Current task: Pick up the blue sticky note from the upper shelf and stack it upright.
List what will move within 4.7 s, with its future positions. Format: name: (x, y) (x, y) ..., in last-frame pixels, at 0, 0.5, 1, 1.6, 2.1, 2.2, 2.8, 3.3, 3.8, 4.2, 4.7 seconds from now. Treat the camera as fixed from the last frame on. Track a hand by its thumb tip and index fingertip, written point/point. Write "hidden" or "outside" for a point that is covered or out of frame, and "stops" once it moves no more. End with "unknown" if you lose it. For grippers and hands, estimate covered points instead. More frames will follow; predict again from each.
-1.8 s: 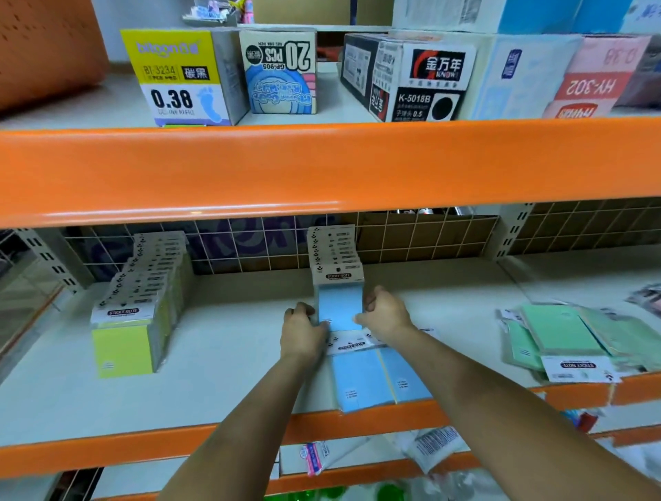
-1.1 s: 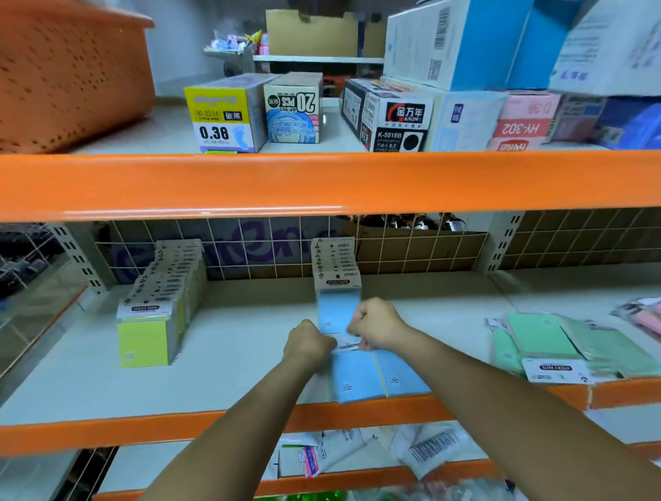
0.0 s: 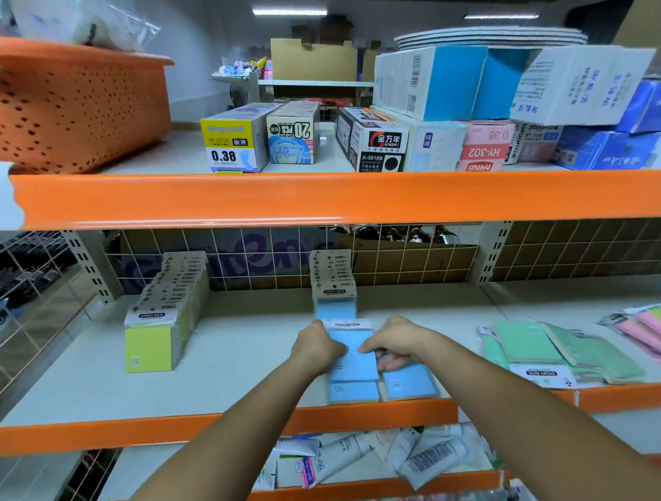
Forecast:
blue sticky note pack: (351, 353) (336, 306) (333, 307) (328, 301) (327, 315) (327, 315) (327, 315) (327, 315) (327, 315) (327, 315) hidden
blue sticky note pack: (353, 390) (353, 390) (353, 390) (353, 390) (353, 390) (353, 390) (353, 375) (351, 375) (345, 352) (342, 353) (337, 356)
blue sticky note pack: hidden hidden hidden hidden hidden hidden hidden (378, 388) (360, 313) (361, 319) (343, 310)
left hand: (343, 347)/(331, 337) (325, 314)/(317, 305) (325, 327)/(312, 323) (328, 327)/(317, 327) (322, 352)/(312, 350) (329, 361)/(323, 360) (342, 373)/(327, 368) (346, 375)/(333, 369) (340, 357)/(331, 345) (336, 356)/(326, 349) (315, 370)/(326, 348)
right hand: (358, 351)/(374, 347) (352, 317)/(354, 307) (355, 333)/(363, 316) (356, 342)/(360, 334) (373, 347)/(371, 350) (366, 359)/(372, 361) (356, 376)/(375, 373) (354, 372)/(375, 370) (349, 355)/(362, 343) (383, 357)/(363, 347) (370, 334)/(359, 329)

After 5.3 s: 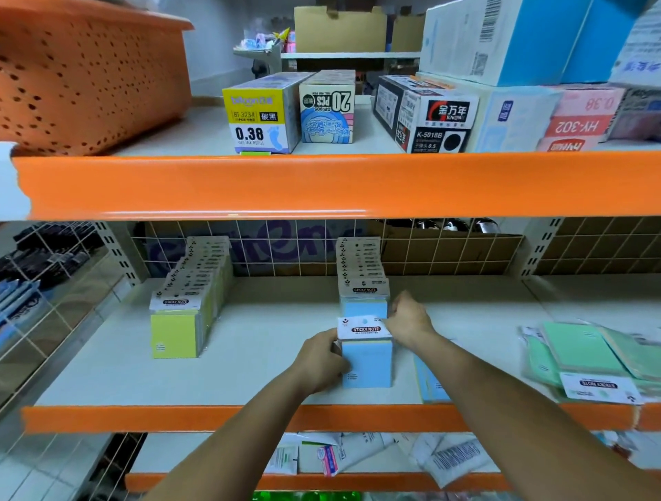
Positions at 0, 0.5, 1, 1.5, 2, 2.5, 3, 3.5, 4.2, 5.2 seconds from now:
blue sticky note pack: (366, 354) (373, 329) (369, 320) (370, 319) (372, 323) (372, 323) (372, 323) (372, 323) hidden hidden
blue sticky note pack: (431, 378) (431, 378) (431, 378) (431, 378) (431, 378) (455, 375) (453, 367) (397, 344) (379, 330) (368, 335)
left hand: (341, 368)/(356, 341) (347, 341)/(356, 314) (354, 329)/(342, 327) (352, 332)/(346, 317) (345, 340)/(328, 336) (425, 374)/(422, 372) (437, 380)/(421, 364) (386, 358)/(367, 346) (354, 342)/(348, 330) (352, 346)/(346, 338)
right hand: (376, 319)/(394, 311) (392, 355)/(393, 346) (380, 340)/(391, 334) (378, 335)/(390, 338) (427, 319)/(420, 315) (451, 373)/(477, 373) (450, 376)/(467, 366) (401, 358)/(401, 332) (380, 336)/(389, 316) (377, 356)/(389, 356)

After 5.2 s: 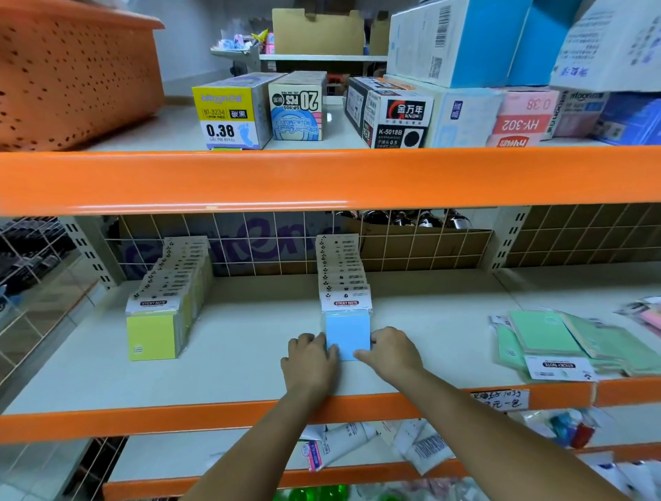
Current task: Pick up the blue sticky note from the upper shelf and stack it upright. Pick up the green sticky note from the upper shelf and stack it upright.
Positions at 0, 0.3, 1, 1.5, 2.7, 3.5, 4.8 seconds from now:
green sticky note pack: (546, 340) (546, 340) (546, 340) (546, 340) (552, 341) (514, 316) (477, 264)
left hand: (332, 340)/(326, 333) (330, 350)/(325, 326) (330, 353)/(320, 329) (325, 359)/(312, 346) (521, 336)/(527, 337) (484, 325)/(464, 326) (455, 285)/(444, 273)
right hand: (356, 349)/(368, 349) (362, 343)/(370, 345) (360, 357)/(374, 331) (368, 364)/(377, 336) (557, 352)/(551, 312) (506, 308)/(508, 306) (480, 295)/(475, 295)

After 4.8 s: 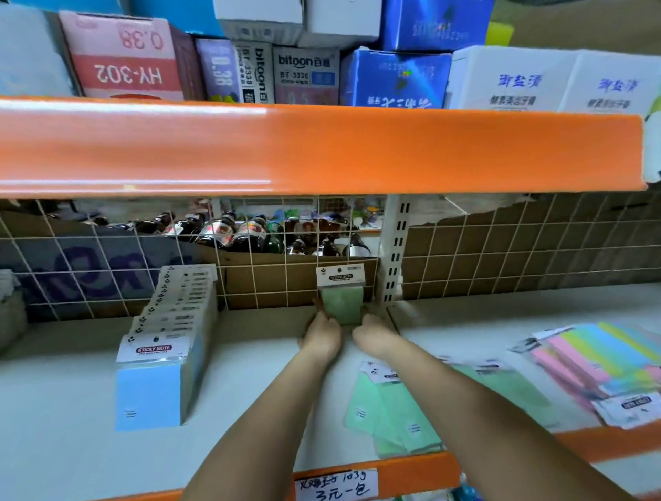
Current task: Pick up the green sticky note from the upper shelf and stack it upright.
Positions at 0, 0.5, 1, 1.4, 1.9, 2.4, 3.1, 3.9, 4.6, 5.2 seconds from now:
green sticky note pack: (342, 296) (343, 283) (348, 281) (348, 281) (348, 281) (348, 281) (348, 281) hidden hidden hidden
green sticky note pack: (405, 410) (405, 410) (405, 410) (405, 410) (465, 392) (429, 358) (373, 310) (365, 285) (377, 268) (377, 268)
left hand: (331, 322)/(328, 308) (357, 313)/(356, 294) (345, 321)/(328, 307) (343, 351)/(343, 358) (440, 372)/(423, 382) (406, 375)/(389, 357) (359, 332)/(332, 307) (341, 324)/(321, 303) (334, 321)/(310, 294) (363, 345)/(360, 352)
right hand: (357, 334)/(355, 334) (358, 325)/(361, 308) (369, 326)/(372, 318) (403, 332)/(396, 324) (452, 361)/(477, 370) (431, 371)/(447, 359) (365, 334)/(366, 330) (371, 323)/(367, 298) (378, 329)/(377, 327) (416, 334)/(406, 319)

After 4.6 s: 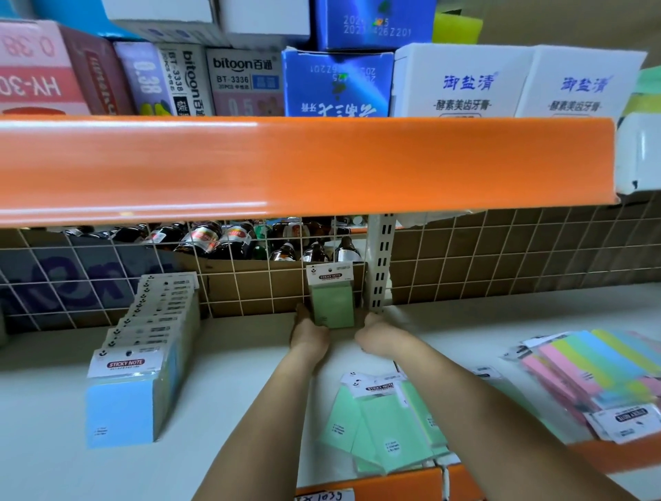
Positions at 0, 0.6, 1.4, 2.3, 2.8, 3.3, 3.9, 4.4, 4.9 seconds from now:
green sticky note pack: (426, 415) (426, 415) (442, 419) (355, 337) (337, 312) (329, 296) stops
left hand: (319, 329)/(296, 301) (345, 357)/(343, 363) (397, 397)/(390, 402) (332, 354)/(328, 317) (328, 334)/(311, 287) (335, 328)/(310, 299) (328, 326)/(314, 313) (342, 367)/(337, 370) (370, 423)/(367, 439)
right hand: (365, 337)/(364, 335) (400, 344)/(392, 327) (417, 386)/(442, 374) (374, 344)/(377, 323) (338, 333)/(343, 311) (341, 328)/(349, 315) (351, 337)/(351, 327) (401, 356)/(401, 364) (395, 412)/(425, 406)

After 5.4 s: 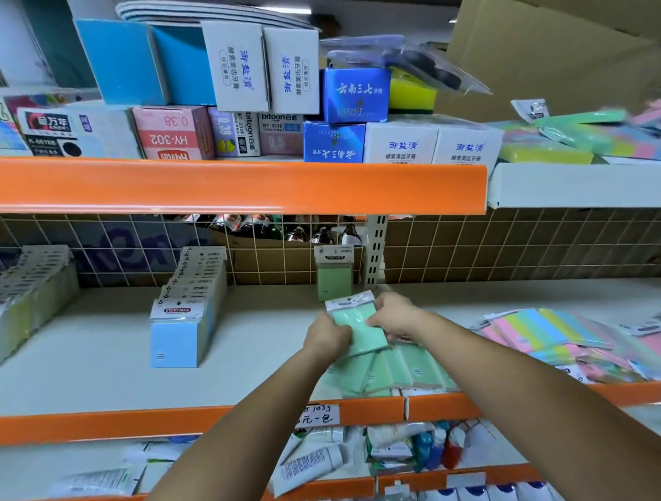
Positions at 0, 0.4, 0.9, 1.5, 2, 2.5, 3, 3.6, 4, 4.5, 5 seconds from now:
green sticky note pack: (357, 324) (339, 302) (334, 279) (326, 274) (327, 274) (327, 274) (327, 274) (327, 274) (327, 274) hidden hidden
green sticky note pack: (350, 373) (350, 373) (350, 373) (350, 373) (350, 373) (350, 373) (349, 364) (341, 339) (332, 304) (332, 290) (334, 281)
left hand: (344, 329)/(337, 324) (332, 316)/(324, 306) (342, 302)/(317, 272) (326, 300)/(320, 289) (321, 304)/(310, 290) (320, 317)/(312, 313) (329, 349)/(324, 354) (336, 349)/(324, 334) (326, 326)/(318, 303) (329, 313)/(315, 288) (339, 297)/(324, 283)
right hand: (369, 323)/(374, 317) (355, 306)/(353, 309) (340, 299)/(351, 277) (340, 307)/(341, 289) (345, 319)/(355, 307) (362, 314)/(361, 309) (370, 358)/(379, 374) (355, 347)/(366, 347) (356, 319)/(356, 321) (338, 307)/(339, 298) (345, 302)/(340, 292)

